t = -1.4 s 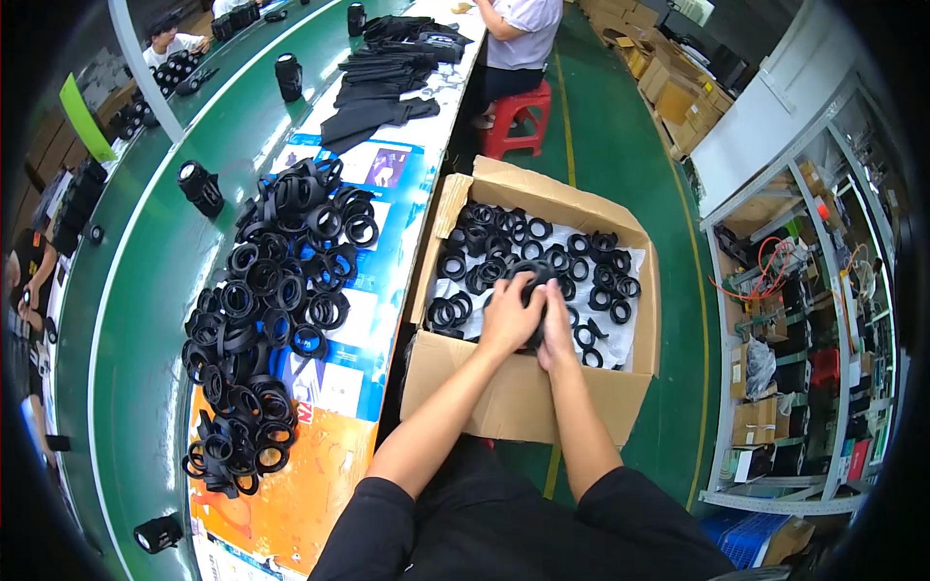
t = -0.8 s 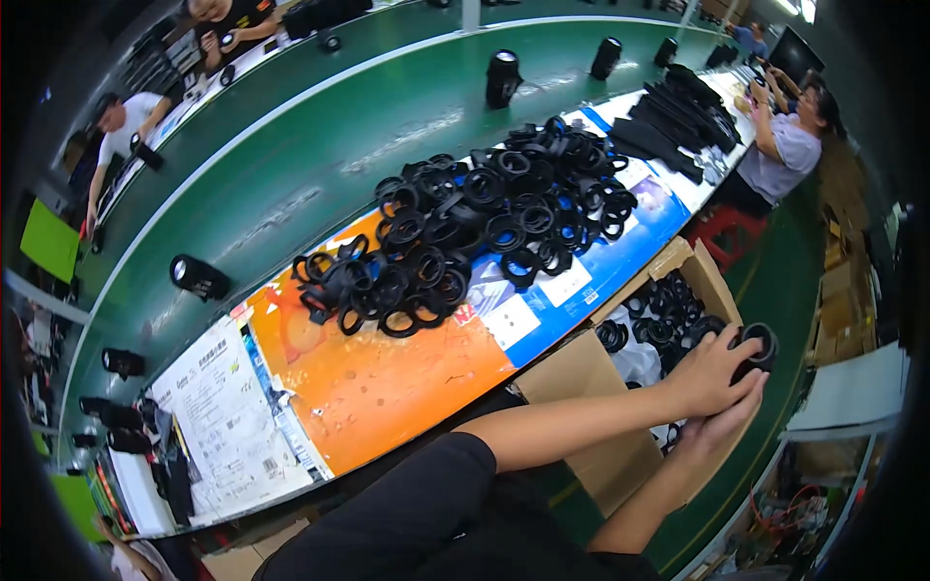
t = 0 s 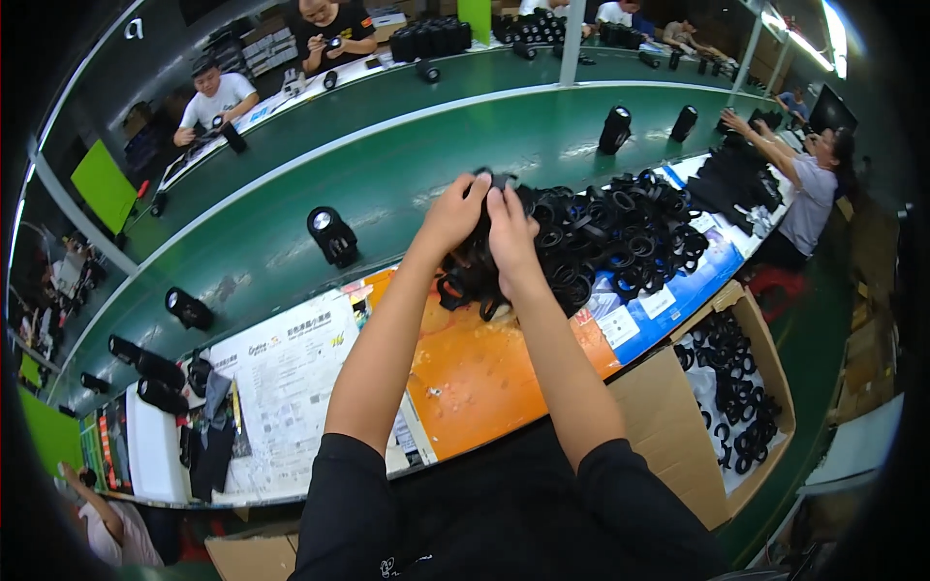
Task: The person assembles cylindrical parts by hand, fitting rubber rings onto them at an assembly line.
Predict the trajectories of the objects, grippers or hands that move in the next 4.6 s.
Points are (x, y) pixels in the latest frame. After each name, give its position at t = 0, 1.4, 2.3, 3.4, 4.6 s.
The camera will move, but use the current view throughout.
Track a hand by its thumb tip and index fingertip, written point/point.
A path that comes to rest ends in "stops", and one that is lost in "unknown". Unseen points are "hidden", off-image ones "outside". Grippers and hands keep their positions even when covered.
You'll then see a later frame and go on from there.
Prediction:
bunch of black rubber rings: (488, 203) (484, 280) hidden hidden hidden
black cylindrical speaker: (333, 235) (333, 235) (339, 276) (318, 336) (328, 339)
left hand: (485, 175)/(481, 182) (438, 269)/(450, 253) (330, 263)/(336, 253) (301, 329)/(306, 301) (312, 346)/(330, 308)
right hand: (495, 188)/(507, 184) (510, 264)/(522, 245) (380, 325)/(396, 255) (352, 378)/(360, 314) (361, 385)/(362, 327)

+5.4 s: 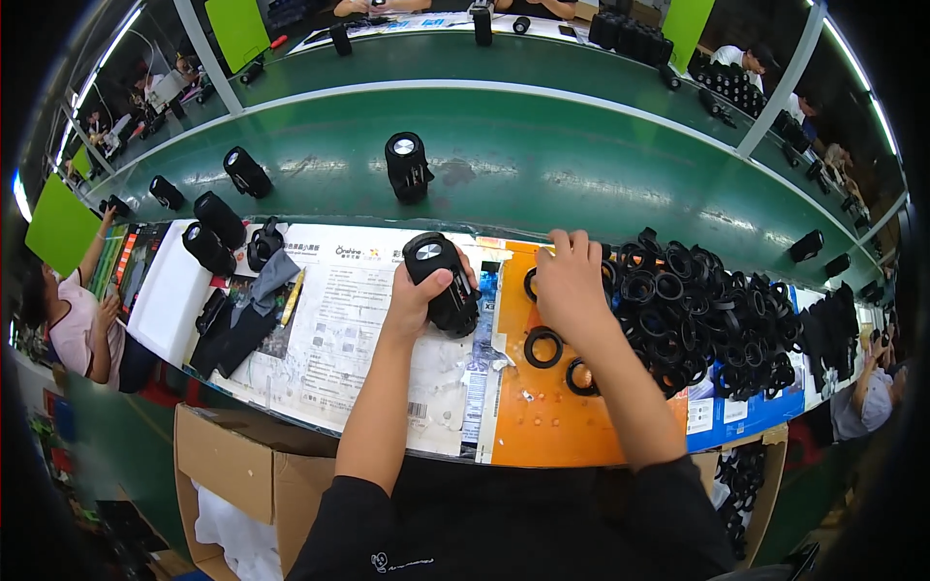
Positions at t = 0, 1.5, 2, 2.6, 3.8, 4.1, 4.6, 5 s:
black cylindrical speaker: (442, 283) (447, 289) (449, 291) (451, 296) (447, 165) (470, 151) stops
black rubber ring: (539, 285) (440, 250) (434, 253) (455, 266) (445, 146) (470, 131) stops
black cylindrical speaker: (408, 166) (408, 166) (408, 166) (408, 166) (527, 177) (508, 213) (424, 260) (413, 259)
left hand: (449, 273)/(455, 253) (478, 287)/(465, 248) (479, 286)/(464, 241) (482, 290)/(467, 248) (452, 176)/(441, 140) (497, 266)/(485, 200) (421, 266)/(430, 232) (410, 278)/(429, 234)
right hand: (548, 274)/(548, 259) (481, 264)/(478, 255) (483, 270)/(441, 251) (420, 248)/(423, 245) (511, 196)/(525, 145) (485, 237)/(523, 187) (438, 340)/(458, 292) (440, 342)/(463, 287)

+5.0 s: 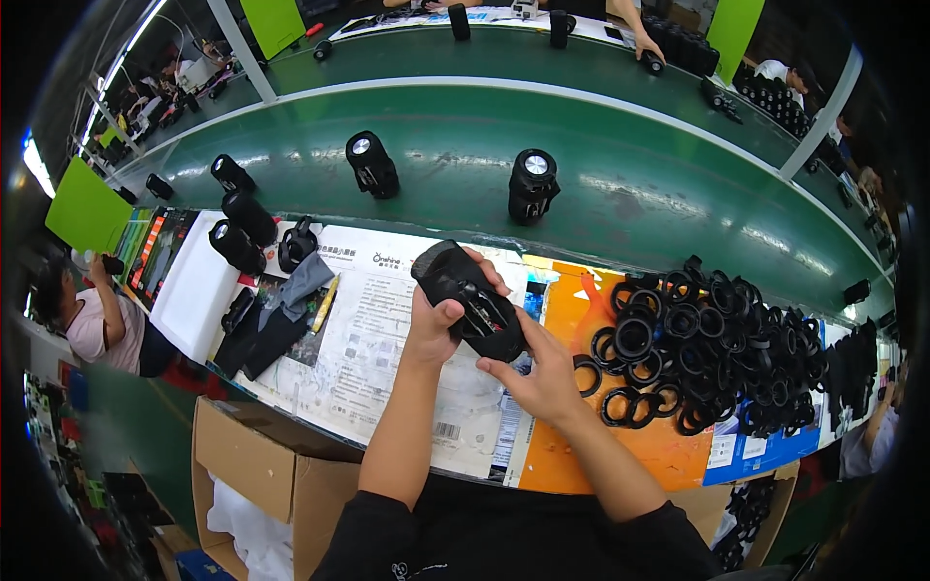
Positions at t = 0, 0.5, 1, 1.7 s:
black rubber ring: (583, 376) (583, 376) (583, 376) (546, 353)
left hand: (457, 307)/(476, 254) (481, 305)/(493, 263) (483, 288)/(487, 263) (493, 285)/(496, 257)
right hand: (479, 365)/(508, 308) (487, 367)/(512, 327) (554, 349)/(546, 327) (553, 376)/(555, 355)

